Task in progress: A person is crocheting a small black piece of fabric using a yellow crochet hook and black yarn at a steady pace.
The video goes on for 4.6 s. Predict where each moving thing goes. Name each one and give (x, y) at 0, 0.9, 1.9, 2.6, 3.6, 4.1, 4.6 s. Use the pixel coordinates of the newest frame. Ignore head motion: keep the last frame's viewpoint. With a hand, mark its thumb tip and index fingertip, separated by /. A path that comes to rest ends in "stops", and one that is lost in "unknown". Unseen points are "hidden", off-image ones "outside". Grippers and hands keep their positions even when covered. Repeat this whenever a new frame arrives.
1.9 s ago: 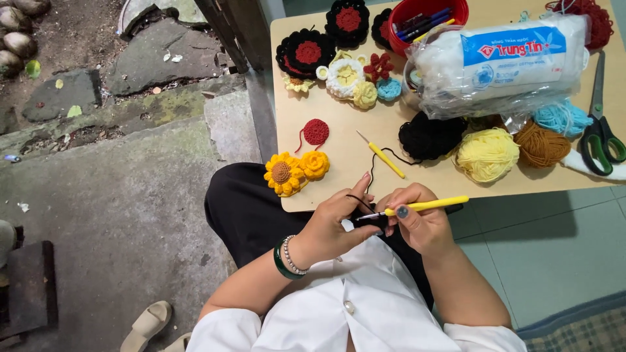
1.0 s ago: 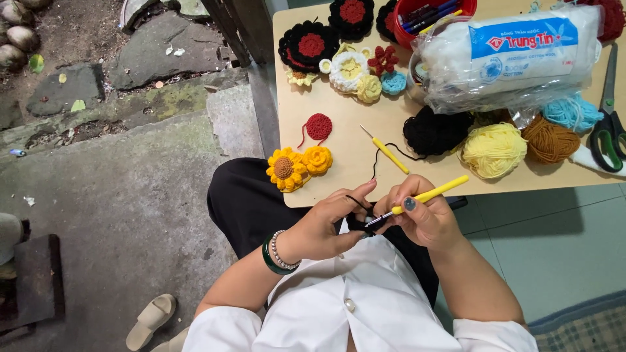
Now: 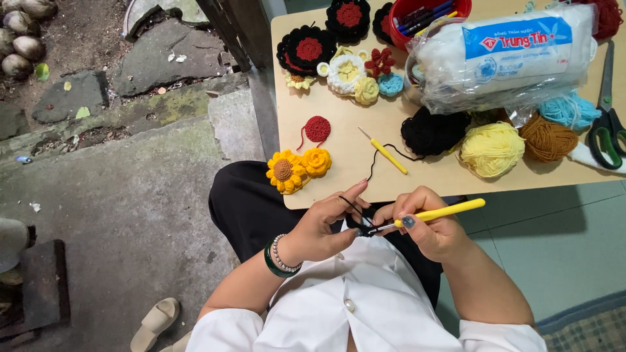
yellow-handled crochet hook: (430, 215) (430, 228) (425, 221) (432, 231) (435, 236) (432, 243) (432, 244)
left hand: (359, 231)/(367, 183) (354, 227)/(362, 185) (358, 228)/(349, 174) (356, 229)/(358, 183) (354, 231)/(361, 184) stops
right hand: (404, 216)/(403, 218) (399, 223)/(399, 223) (421, 218)/(419, 217) (411, 227)/(407, 225) (420, 229)/(414, 228) (408, 234)/(405, 233) (406, 237)/(404, 235)

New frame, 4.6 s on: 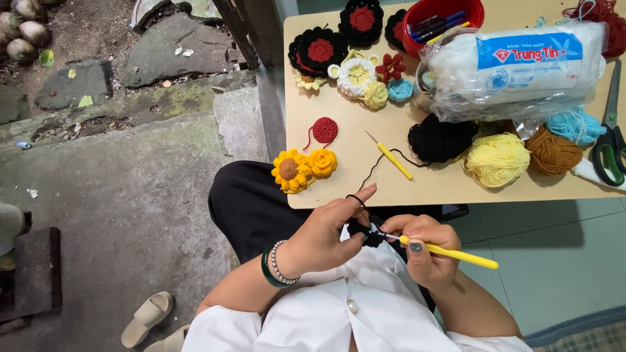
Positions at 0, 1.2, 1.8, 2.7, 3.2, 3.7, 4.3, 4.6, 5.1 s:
yellow-handled crochet hook: (438, 250) (391, 266) (394, 266) (407, 283) (428, 273) (431, 270) (424, 232) (414, 230) (414, 228)
left hand: (361, 235)/(374, 188) (368, 234)/(367, 184) (361, 237)/(379, 188) (357, 236)/(362, 227) (355, 236)/(389, 207) (356, 237)/(390, 207) (374, 232)/(381, 192) (381, 230)/(385, 194) (375, 224)/(375, 182)
right hand: (412, 242)/(410, 239) (375, 241)/(378, 243) (378, 245)/(376, 246) (385, 265)/(389, 264) (411, 266)/(402, 257) (417, 260)/(410, 254) (419, 229)/(411, 229) (407, 225)/(401, 225) (407, 222)/(397, 218)

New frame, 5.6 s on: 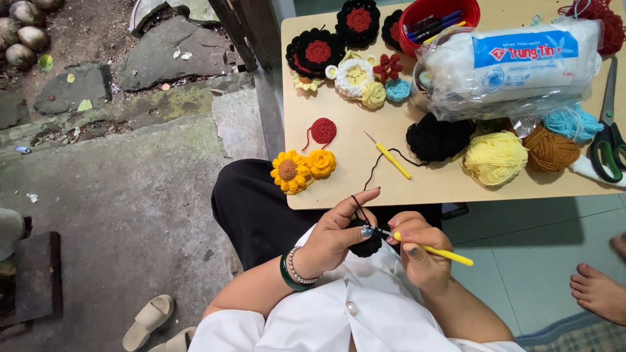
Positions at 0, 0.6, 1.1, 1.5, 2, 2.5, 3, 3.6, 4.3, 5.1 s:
yellow-handled crochet hook: (423, 247) (429, 258) (432, 243) (422, 236) (425, 253) (433, 257) (436, 253) (413, 218) (405, 218) (423, 229)
small black crochet piece: (366, 242) (362, 243) (365, 247) (360, 247) (358, 246) (360, 247) (358, 250) (365, 231) (359, 218) (357, 228)
left hand: (370, 231)/(375, 191) (368, 235)/(373, 195) (371, 239)/(377, 201) (367, 237)/(373, 200) (364, 234)/(372, 200) (365, 244)/(374, 202) (362, 245)/(378, 207) (370, 232)/(365, 186) (364, 213)/(349, 174) (363, 225)/(352, 177)
right hand: (409, 245)/(403, 241) (405, 260)/(402, 254) (417, 243)/(408, 237) (414, 236)/(406, 232) (407, 257)/(403, 254) (411, 262)/(407, 257) (420, 259)/(410, 253) (410, 211)/(400, 211) (388, 209)/(389, 207) (399, 228)/(400, 222)

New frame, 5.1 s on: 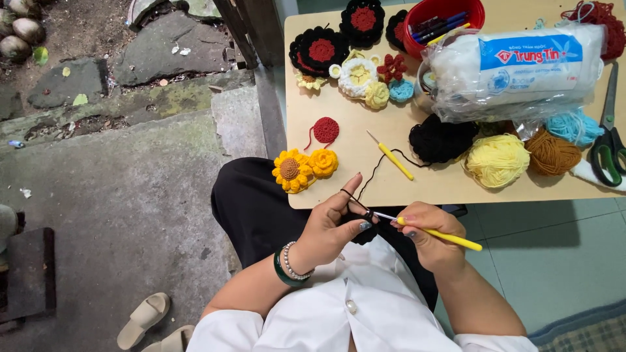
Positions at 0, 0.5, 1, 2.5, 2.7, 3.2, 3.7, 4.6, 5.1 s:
yellow-handled crochet hook: (427, 230) (437, 222) (418, 228) (422, 218) (421, 219) (422, 248) (432, 224) (441, 222) (438, 247)
small black crochet piece: (361, 228) (361, 239) (366, 225) (370, 233) (367, 233) (372, 220) (371, 234) (377, 239) (376, 229)
left hand: (367, 225)/(357, 176) (369, 237)/(371, 189) (379, 226)/(360, 173) (366, 244)/(365, 174) (365, 249)/(363, 178) (367, 224)/(357, 172) (363, 238)/(363, 174) (379, 249)/(368, 188) (381, 234)/(358, 214)
right hand: (404, 228)/(404, 222) (417, 226)/(414, 223) (399, 222)/(395, 223) (410, 217)/(404, 219) (409, 218)/(404, 219) (401, 236)/(401, 233) (417, 221)/(412, 223) (428, 222)/(421, 225) (426, 247)/(415, 246)

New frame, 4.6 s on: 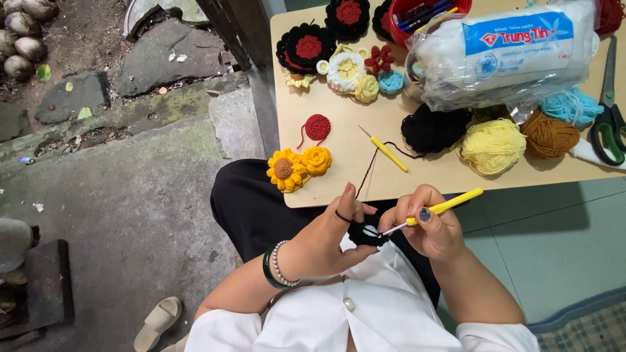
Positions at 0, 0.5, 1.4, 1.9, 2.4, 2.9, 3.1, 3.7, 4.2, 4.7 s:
yellow-handled crochet hook: (432, 211) (430, 237) (435, 209) (431, 213) (420, 239) (433, 220) (434, 222) (441, 223) (441, 217) (439, 214)
small black crochet piece: (368, 233) (366, 222) (368, 225) (367, 226) (364, 217) (369, 224) (369, 225) (369, 229) stops
left hand: (372, 243)/(354, 182) (372, 228)/(341, 209) (368, 235)/(343, 160) (368, 236)/(344, 158) (371, 224)/(338, 162) (376, 237)/(370, 170) (371, 238)/(373, 170) (366, 234)/(372, 170) (360, 237)/(373, 171) (359, 233)/(372, 167)
right hand: (419, 213)/(412, 215) (418, 238)/(408, 237) (419, 202)/(414, 208) (412, 212)/(407, 214) (395, 228)/(394, 226) (415, 218)/(412, 216) (414, 218)/(409, 217) (424, 222)/(418, 220) (425, 217)/(420, 220) (419, 213)/(415, 214)

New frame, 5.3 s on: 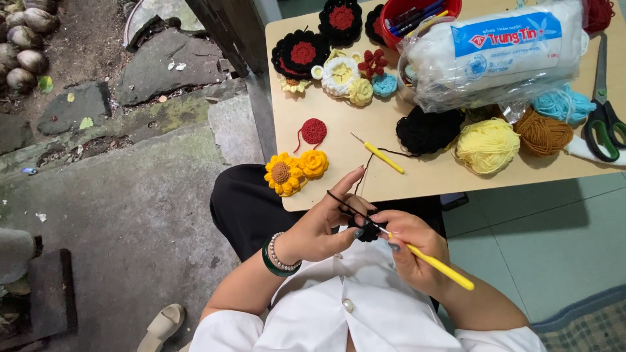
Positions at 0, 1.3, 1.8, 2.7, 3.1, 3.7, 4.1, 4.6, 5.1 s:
yellow-handled crochet hook: (419, 253) (422, 250) (406, 258) (424, 232) (431, 238) (402, 283) (389, 274) (396, 279) (415, 283)
small black crochet piece: (366, 230) (366, 233) (362, 227) (364, 240) (361, 239) (360, 234) (370, 240) (357, 241) (357, 242)
left hand: (359, 230)/(361, 172) (358, 227)/(361, 175) (360, 231)/(362, 175) (355, 241)/(364, 179) (354, 245)/(367, 181) (357, 239)/(366, 183) (369, 243)/(370, 191) (358, 248)/(379, 194) (351, 246)/(382, 203)
right hand: (395, 242)/(383, 241) (409, 244)/(409, 239) (386, 250)/(385, 248) (412, 229)/(408, 230) (400, 236)/(400, 238) (379, 261)/(383, 254) (377, 247)/(381, 252) (376, 268)/(383, 269) (391, 272)/(395, 267)

